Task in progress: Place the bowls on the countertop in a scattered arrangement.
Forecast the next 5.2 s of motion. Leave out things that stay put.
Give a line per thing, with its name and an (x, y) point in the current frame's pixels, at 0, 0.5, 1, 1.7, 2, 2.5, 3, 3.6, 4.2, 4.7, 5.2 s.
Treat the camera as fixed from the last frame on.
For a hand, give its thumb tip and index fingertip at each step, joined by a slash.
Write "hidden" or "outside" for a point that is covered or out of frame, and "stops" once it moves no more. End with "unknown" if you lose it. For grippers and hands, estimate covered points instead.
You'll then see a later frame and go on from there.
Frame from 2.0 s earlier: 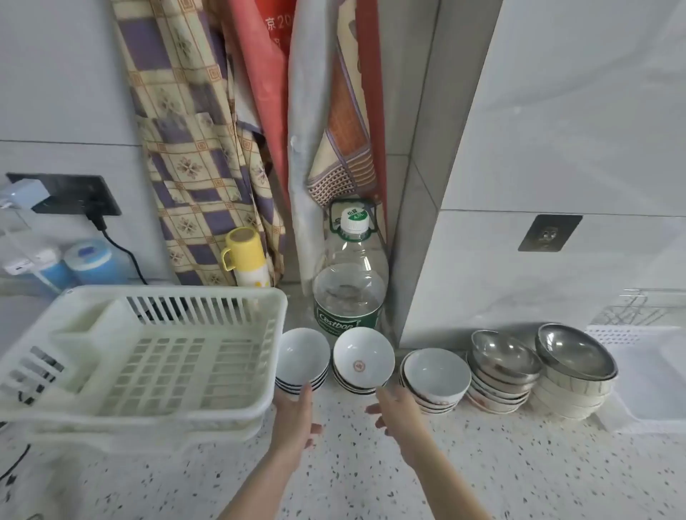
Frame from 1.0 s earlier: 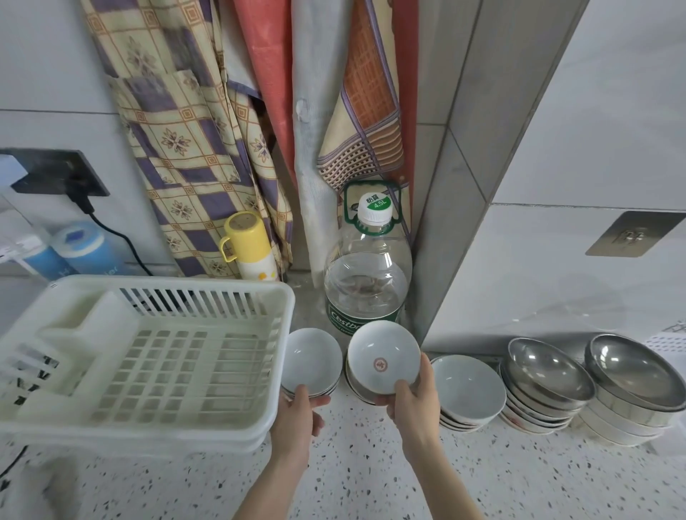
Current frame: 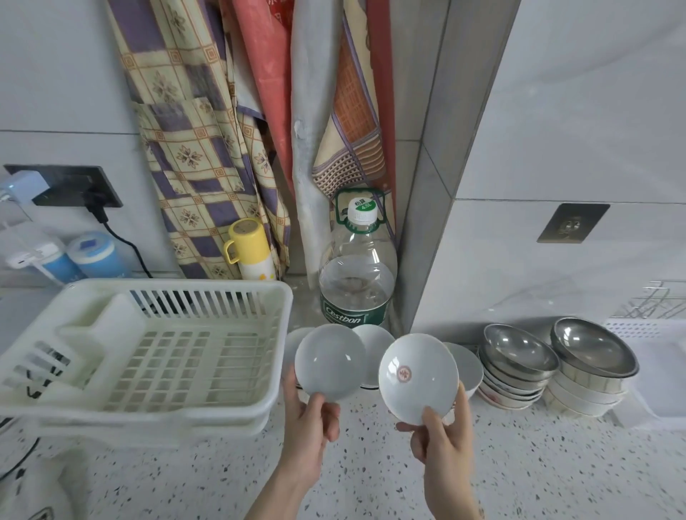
white ceramic bowl: (330, 362) (303, 451) (300, 437) stops
white bowl with red emblem: (418, 378) (394, 453) (378, 439) stops
white ceramic bowl: (297, 345) (297, 345) (297, 345) (297, 345) (297, 345) (311, 353) (309, 354) (315, 358) (301, 462) outside outside
white ceramic bowl: (372, 352) (372, 352) (372, 352) (372, 352) (372, 352) (370, 355) (371, 355) (397, 352) (412, 462) outside outside
left hand: (322, 394)/(307, 353) (285, 489)/(276, 437) (283, 477)/(271, 431) (286, 462)/(270, 431) (313, 399)/(294, 393) (307, 380)/(304, 366) (306, 377)/(293, 363) (316, 393)/(296, 358) (288, 512)/(268, 453) outside outside/(247, 510)
right hand: (425, 412)/(441, 370) (413, 488)/(416, 438) (401, 472)/(396, 431) (411, 439)/(415, 423) (392, 384)/(394, 386) (386, 381)/(393, 364) (389, 374)/(392, 344) (415, 384)/(423, 348) (433, 513)/(445, 467) outside outside

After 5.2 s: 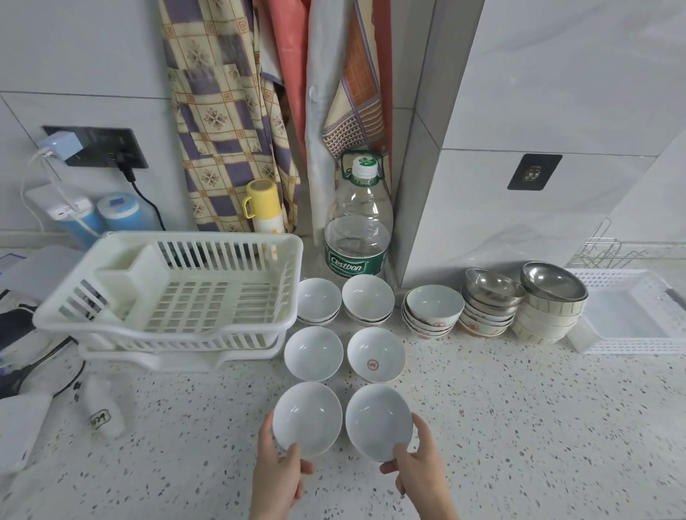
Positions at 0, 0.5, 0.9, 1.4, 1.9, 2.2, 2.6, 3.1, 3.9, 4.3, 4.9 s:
white ceramic bowl: (317, 299) (317, 299) (317, 299) (316, 302) (316, 302) (320, 298) (336, 320) (279, 377) (166, 397) (165, 396) (168, 389)
white ceramic bowl: (368, 297) (368, 297) (368, 297) (369, 295) (372, 290) (379, 286) (404, 300) (373, 338) (232, 392) (232, 387) (234, 387)
left hand: (290, 446)/(273, 406) (323, 339)/(308, 333) (314, 317)/(314, 325) (310, 321)/(305, 313) (312, 317)/(308, 310) (318, 321)/(309, 305) (328, 347)/(325, 323) (263, 412)/(258, 376) (142, 431)/(147, 394) (143, 425)/(147, 392) (151, 412)/(152, 381)
right hand: (400, 445)/(410, 412) (407, 352)/(402, 346) (386, 316)/(385, 325) (384, 315)/(388, 314) (391, 305)/(391, 294) (397, 306)/(394, 290) (421, 327)/(418, 304) (394, 367)/(389, 342) (253, 423)/(259, 391) (248, 412)/(261, 387) (244, 408)/(259, 389)

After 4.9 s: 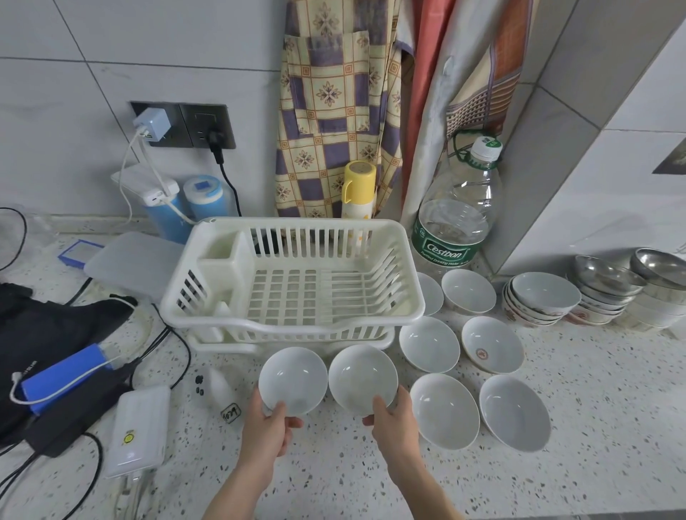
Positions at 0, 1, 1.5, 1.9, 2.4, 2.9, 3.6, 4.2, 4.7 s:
white ceramic bowl: (546, 293) (546, 293) (546, 293) (546, 293) (542, 291) (514, 288) (521, 299) (578, 369) (573, 354)
white ceramic bowl: hidden hidden hidden hidden hidden (555, 291) (594, 286) (675, 382) (664, 356)
left hand: (280, 405)/(274, 374) (279, 390)/(260, 374) (470, 349)/(475, 359) (540, 299)/(501, 287) (530, 296)/(525, 275) (499, 304)/(490, 275) (501, 322)/(500, 287) (553, 385)/(548, 344) (554, 376)/(535, 339)
right hand: (379, 401)/(384, 381) (392, 408)/(393, 383) (545, 356)/(536, 342) (609, 334)/(597, 326) (583, 321)/(573, 310) (557, 315)/(552, 309) (598, 311)/(590, 282) (672, 420)/(668, 398) (666, 386)/(658, 359)

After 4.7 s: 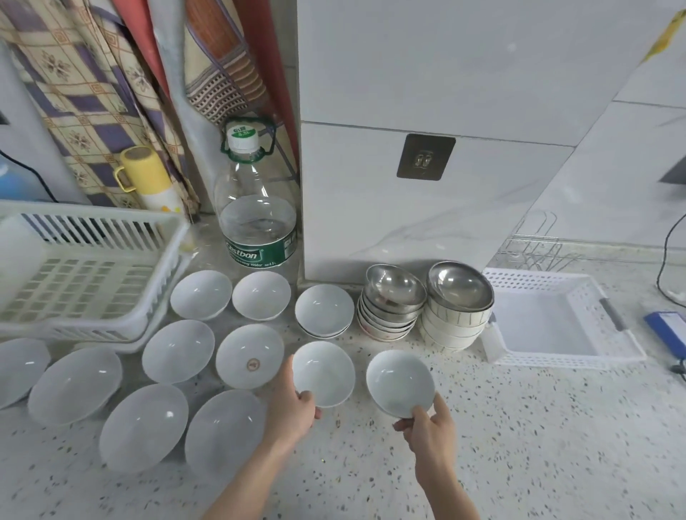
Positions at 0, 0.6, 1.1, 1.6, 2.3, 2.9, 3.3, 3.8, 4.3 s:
white ceramic bowl: (400, 383) (389, 377) (382, 373) stops
white ceramic bowl: (325, 309) (325, 309) (325, 309) (325, 309) (321, 307) (294, 334) (305, 406) (304, 457) (308, 450)
stainless steel bowl: (394, 288) (394, 288) (394, 288) (394, 288) (394, 288) (393, 287) (391, 285) (406, 419) (396, 455)
left hand: (300, 396)/(302, 353) (294, 390)/(283, 352) (298, 386)/(281, 351) (313, 329)/(306, 328) (298, 321)/(305, 300) (267, 359)/(271, 322) (271, 435)/(277, 389) (271, 486)/(278, 444) (277, 476)/(280, 428)
right hand: (417, 415)/(422, 385) (409, 406)/(406, 374) (397, 397)/(400, 373) (402, 389)/(403, 372) (427, 318)/(416, 324) (405, 305)/(396, 313) (408, 322)/(404, 337) (424, 466)/(418, 496) (415, 500)/outside

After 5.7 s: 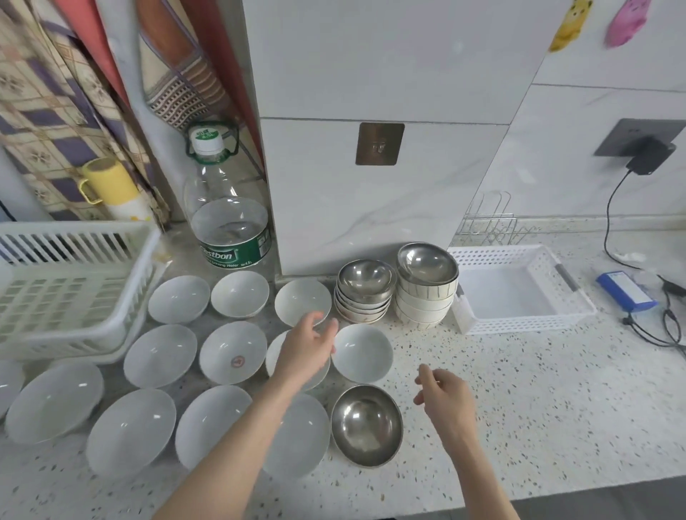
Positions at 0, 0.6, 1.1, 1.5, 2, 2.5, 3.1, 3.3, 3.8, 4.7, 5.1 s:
stainless steel bowl: (366, 280) (365, 279) (327, 285) (302, 304) (297, 328) (324, 355) (368, 356) (402, 378) (444, 427) (435, 426) (435, 426)
white ceramic bowl: hidden hidden (370, 283) (362, 286) (398, 320) (430, 365) (422, 354) stops
left hand: (334, 319)/(325, 315) (343, 284)/(341, 268) (305, 293)/(312, 275) (282, 315)/(283, 297) (277, 345)/(274, 319) (303, 374)/(299, 340) (349, 378)/(341, 346) (378, 390)/(375, 354) (459, 450)/(411, 386) (435, 422)/(399, 380) (350, 302)/(331, 299)
right hand: (423, 364)/(414, 386) (410, 329)/(405, 344) (380, 298)/(376, 315) (379, 297)/(382, 293) (424, 342)/(424, 314) (451, 388)/(456, 367) (444, 370)/(451, 350) (460, 364)/(460, 355) (466, 422)/(459, 411) (464, 402)/(462, 397) (448, 346)/(443, 345)

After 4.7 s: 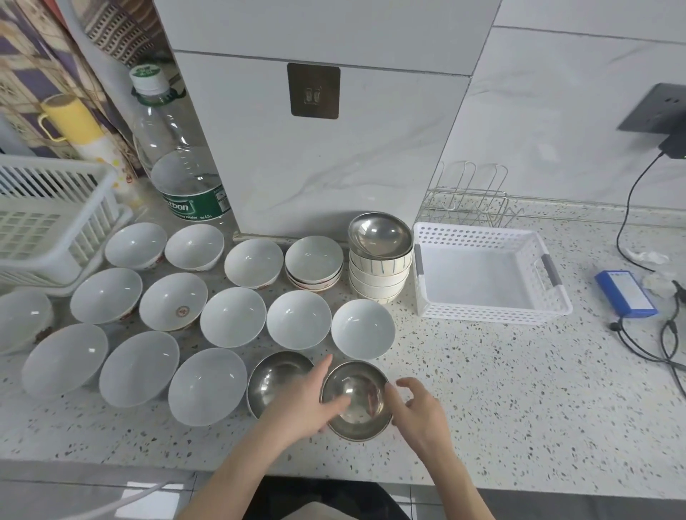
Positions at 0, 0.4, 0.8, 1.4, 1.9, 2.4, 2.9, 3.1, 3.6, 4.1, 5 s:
white ceramic bowl: (314, 258) (314, 258) (314, 260) (311, 258) (268, 233) (237, 248) (239, 255) (274, 266) (344, 300) (363, 319) (433, 409)
off-white ceramic bowl: hidden hidden hidden hidden (314, 263) (316, 263) (325, 294) (390, 315) (435, 340) (428, 339) (436, 341)
left hand: (349, 398)/(330, 351) (295, 267)/(281, 262) (294, 268)/(299, 254) (290, 259)/(302, 242) (244, 247)/(249, 220) (211, 266)/(219, 239) (216, 277)/(219, 249) (251, 289)/(252, 259) (319, 324)/(318, 291) (338, 344)/(336, 310) (439, 434)/(413, 366)
right hand: (388, 383)/(394, 378) (380, 324)/(381, 323) (352, 315)/(352, 317) (336, 290)/(331, 290) (329, 281)/(324, 293) (329, 279)/(336, 273) (347, 319)/(344, 292) (407, 346)/(403, 323) (458, 361)/(452, 335) (450, 357)/(448, 333) (460, 420)/(449, 407)

